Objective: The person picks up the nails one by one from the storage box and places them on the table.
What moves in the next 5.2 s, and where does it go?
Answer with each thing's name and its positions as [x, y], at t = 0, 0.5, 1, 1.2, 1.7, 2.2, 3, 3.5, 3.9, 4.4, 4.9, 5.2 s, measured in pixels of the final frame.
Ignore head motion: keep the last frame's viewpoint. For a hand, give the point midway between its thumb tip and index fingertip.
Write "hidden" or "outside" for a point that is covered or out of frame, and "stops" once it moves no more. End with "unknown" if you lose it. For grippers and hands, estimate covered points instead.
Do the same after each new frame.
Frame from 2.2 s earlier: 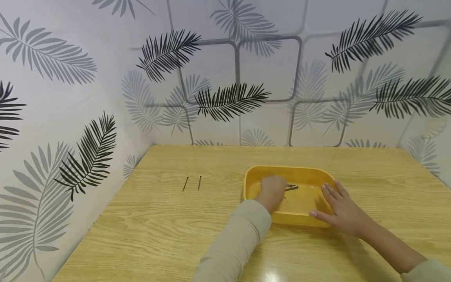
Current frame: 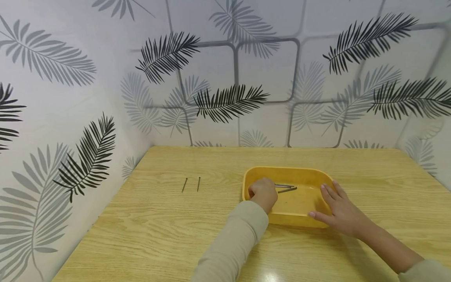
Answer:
left hand: [266, 191] [266, 185] [265, 181] [264, 178] [259, 171] [250, 168] [240, 169] [235, 171] [232, 173] [227, 176] [223, 178] [222, 179]

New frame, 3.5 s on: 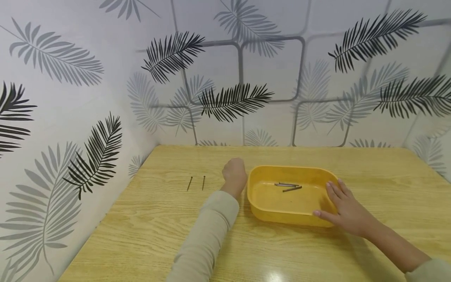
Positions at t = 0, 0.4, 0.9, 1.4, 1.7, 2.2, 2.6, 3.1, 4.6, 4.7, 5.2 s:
left hand: [239, 170] [236, 172] [231, 175] [227, 177] [227, 178] [225, 181] [226, 180] [225, 180] [232, 167] [235, 166] [247, 166]

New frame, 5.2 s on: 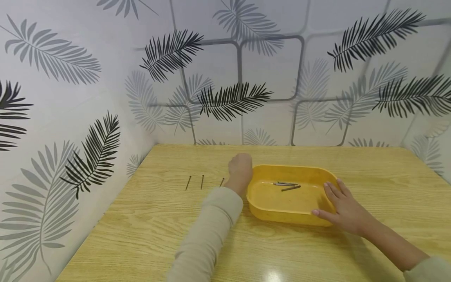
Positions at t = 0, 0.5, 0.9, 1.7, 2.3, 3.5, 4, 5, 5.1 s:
left hand: [246, 165] [255, 167] [262, 169] [279, 185] [287, 190] [276, 188] [278, 188] [272, 185] [272, 185]

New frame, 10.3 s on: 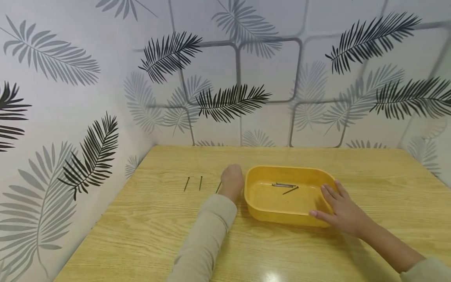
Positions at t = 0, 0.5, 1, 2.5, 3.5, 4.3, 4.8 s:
left hand: [238, 174] [237, 178] [237, 181] [235, 174] [248, 168] [266, 171] [275, 181]

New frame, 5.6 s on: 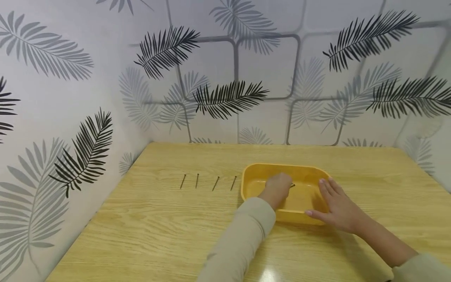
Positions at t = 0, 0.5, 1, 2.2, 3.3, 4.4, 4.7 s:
dark metal nail: [292, 186] [292, 186] [293, 187] [291, 188] [278, 175] [267, 162] [261, 161]
left hand: [281, 187] [284, 187] [281, 188] [282, 186] [271, 177] [258, 166] [253, 166]

